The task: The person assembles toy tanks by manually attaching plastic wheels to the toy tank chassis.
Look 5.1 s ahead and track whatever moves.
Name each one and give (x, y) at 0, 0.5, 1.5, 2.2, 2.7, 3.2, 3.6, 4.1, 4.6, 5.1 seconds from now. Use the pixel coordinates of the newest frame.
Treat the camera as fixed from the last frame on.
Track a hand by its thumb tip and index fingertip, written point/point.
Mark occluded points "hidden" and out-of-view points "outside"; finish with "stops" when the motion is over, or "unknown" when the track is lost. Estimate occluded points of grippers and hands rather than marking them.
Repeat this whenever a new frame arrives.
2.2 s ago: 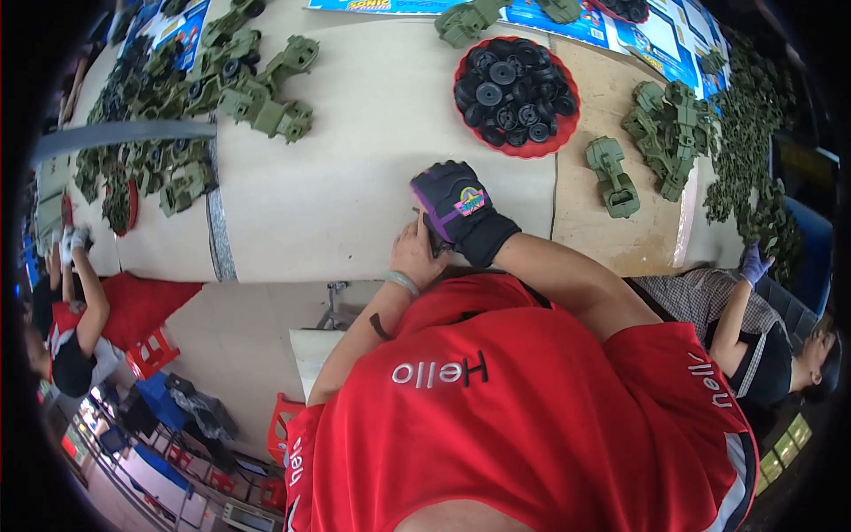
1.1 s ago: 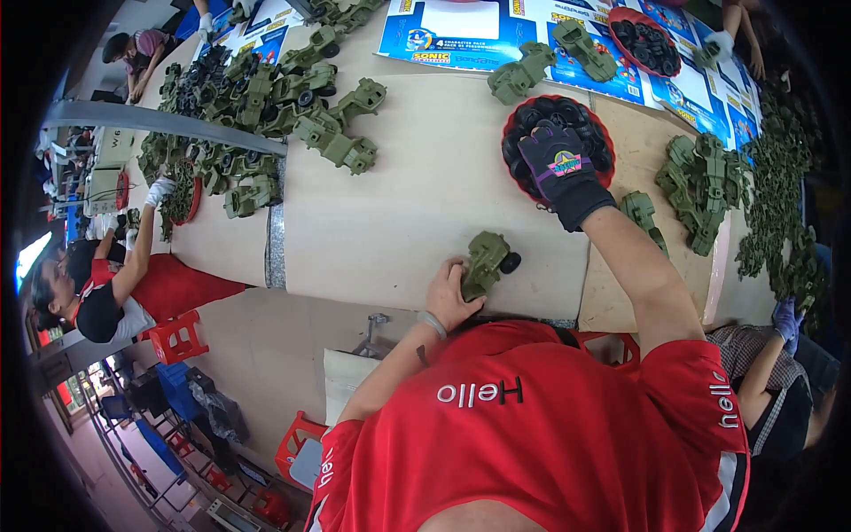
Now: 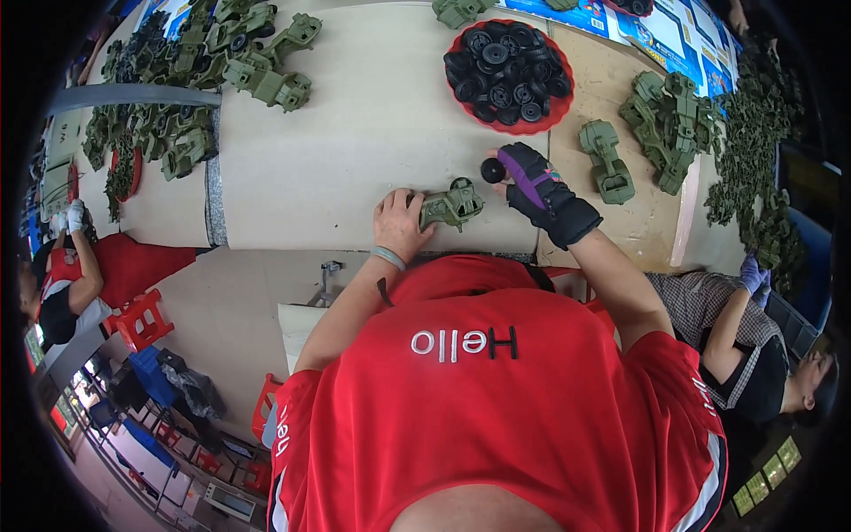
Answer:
green toy vehicle chassis: (444, 207) (445, 207) (444, 209) (439, 214) (435, 211) (417, 183) (434, 190) stops
black plastic wheel: (492, 170) (468, 186) (458, 190) hidden hidden (435, 221) (443, 243) stops
black plastic wheel: hidden hidden hidden hidden hidden hidden (483, 140) (445, 179) hidden hidden
left hand: (429, 226)/(422, 195) (431, 224)/(423, 195) (433, 224)/(426, 196) (436, 229)/(426, 199) (425, 225)/(425, 191) (411, 182)/(367, 154) (444, 206)/(407, 174) (450, 209)/(414, 173) (450, 211)/(413, 173) (459, 226)/(437, 211)
right hand: (499, 185)/(492, 161) (473, 175)/(464, 177) (449, 172)/(441, 154) (443, 177)/(436, 161) (450, 177)/(452, 161) (499, 107)/(499, 84) (481, 139)/(479, 126) (445, 177)/(442, 165) (420, 165)/(412, 151) (416, 197)/(399, 184)

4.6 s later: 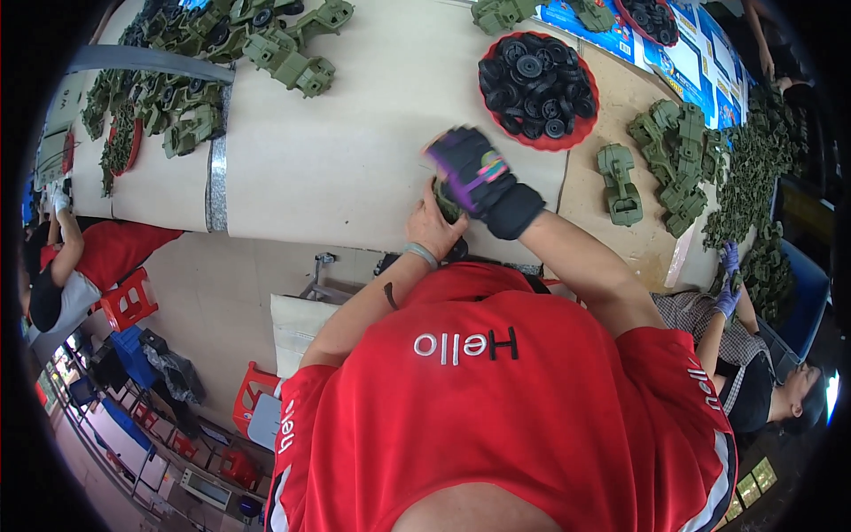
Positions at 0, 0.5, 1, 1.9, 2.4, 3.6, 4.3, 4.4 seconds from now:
green toy vehicle chassis: (448, 203) (446, 198) (444, 192) (277, 10) hidden hidden hidden hidden
green toy vehicle chassis: (620, 184) (620, 184) (620, 184) (620, 184) (617, 177) (463, 190) (462, 203) (462, 202)
left hand: (464, 218)/(430, 176) (470, 233)/(449, 216) (460, 210)/(428, 188) (254, 37)/(249, 32) (448, 191)/(449, 181) (452, 210)/(453, 177) (444, 202)/(466, 178) (445, 202)/(467, 177)
right hand: (444, 171)/(437, 156) (434, 201)/(418, 187) (449, 145)/(452, 127) (547, 261)/(551, 247) (604, 213)/(627, 192) (534, 124)/(535, 94) (506, 218)/(506, 197) (504, 218)/(508, 200)

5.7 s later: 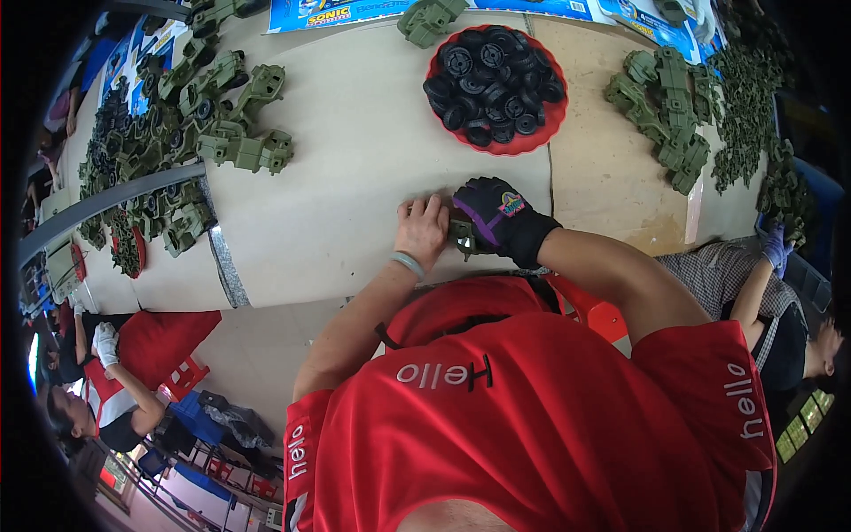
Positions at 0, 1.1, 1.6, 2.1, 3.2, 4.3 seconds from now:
green toy vehicle chassis: (455, 231) (433, 199) (445, 210) (449, 208) hidden (447, 203)
black plastic wheel: hidden (473, 238) (465, 262) (466, 261) hidden hidden
left hand: (439, 223)/(442, 208) (462, 211)/(408, 200) (466, 236)/(422, 199) (469, 234)/(425, 198) (465, 250)/(439, 214) (436, 232)/(425, 220)
right hand: (467, 222)/(462, 206) (489, 138)/(494, 110) (467, 216)/(465, 197) (468, 215)/(458, 188) (436, 223)/(422, 209) (518, 199)/(507, 180)

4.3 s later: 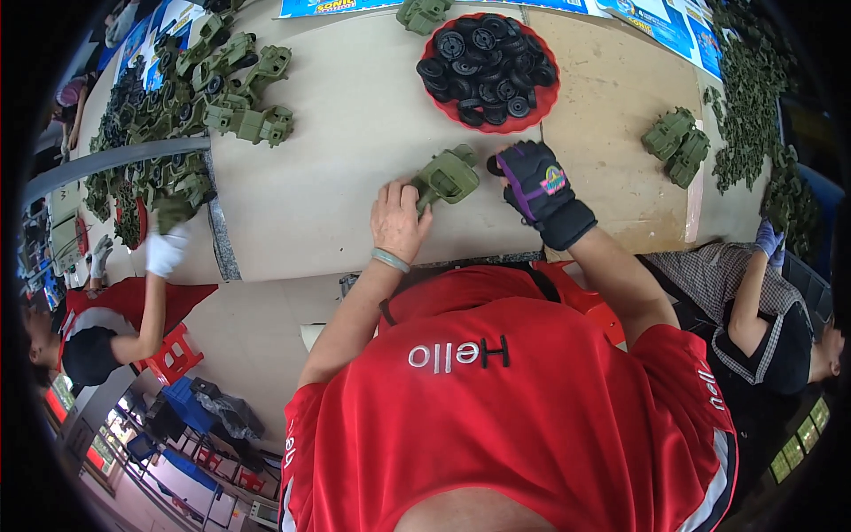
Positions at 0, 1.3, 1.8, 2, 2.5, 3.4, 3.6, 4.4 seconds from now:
green toy vehicle chassis: (439, 181) (446, 209) (447, 220) (442, 225) (442, 222) (427, 172) (433, 192) (432, 193)
black plastic wheel: (496, 165) (469, 196) hidden hidden hidden (454, 211) (453, 236) (445, 239)
black plastic wheel: hidden hidden hidden hidden hidden hidden (461, 161) (447, 173)
left hand: (426, 210)/(415, 196) (439, 229)/(429, 198) (443, 235)/(437, 204) (443, 237)/(439, 201) (441, 237)/(436, 203) (453, 192)/(394, 163) (451, 215)/(405, 176) (444, 220)/(406, 172)
right hand: (509, 178)/(498, 159) (478, 213)/(472, 195) (449, 195)/(447, 177) (442, 222)/(437, 199) (443, 206)/(441, 187) (478, 129)/(475, 114) (465, 154)/(462, 147) (442, 146)/(434, 130)

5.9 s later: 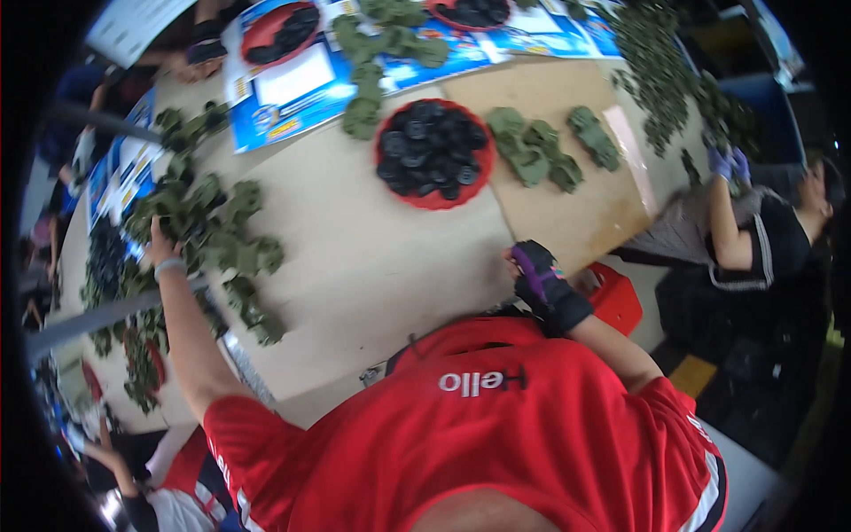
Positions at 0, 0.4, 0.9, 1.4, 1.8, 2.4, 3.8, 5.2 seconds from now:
green toy vehicle chassis: (516, 145) (519, 139) (483, 200) (422, 255) (433, 268) (433, 274) (439, 283) (424, 254)
black plastic wheel: hidden hidden hidden hidden (470, 249) (457, 254) hidden (456, 291)
left hand: (151, 235)/(142, 229) (338, 260)/(329, 242) (486, 231)/(467, 216) (432, 278)/(404, 262) (424, 288)/(420, 257) (425, 287)/(425, 252) (425, 288)/(423, 261) (457, 276)/(400, 255)
right hand: (509, 261)/(505, 253) (525, 180)/(530, 144) (501, 255)/(505, 213) (469, 161)/(469, 149) (479, 258)/(465, 236) (467, 267)/(452, 250) (437, 271)/(436, 260) (443, 253)/(429, 238)

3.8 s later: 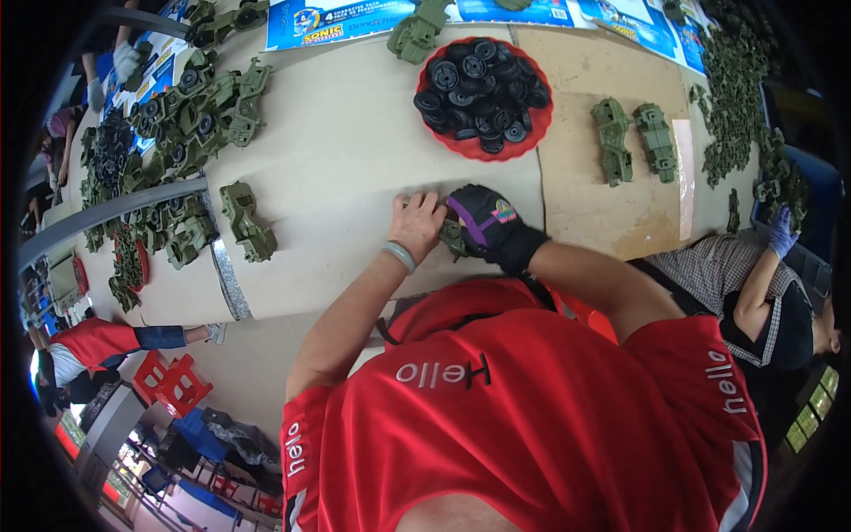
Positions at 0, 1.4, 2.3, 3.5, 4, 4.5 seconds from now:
green toy vehicle chassis: (449, 234) (441, 201) (439, 205) (437, 235) (440, 219) (445, 224)
black plastic wheel: hidden (466, 247) (461, 253) (455, 273) (452, 264) hidden
left hand: (433, 235)/(439, 207) (470, 232)/(416, 194) (467, 238)/(418, 194) (461, 261)/(416, 214) (447, 245)/(423, 231) (429, 256)/(431, 230)
right hand: (451, 223)/(453, 209) (463, 205)/(451, 186) (462, 207)/(448, 180) (422, 177)/(434, 171) (522, 119)/(535, 101) (519, 223)/(508, 206)

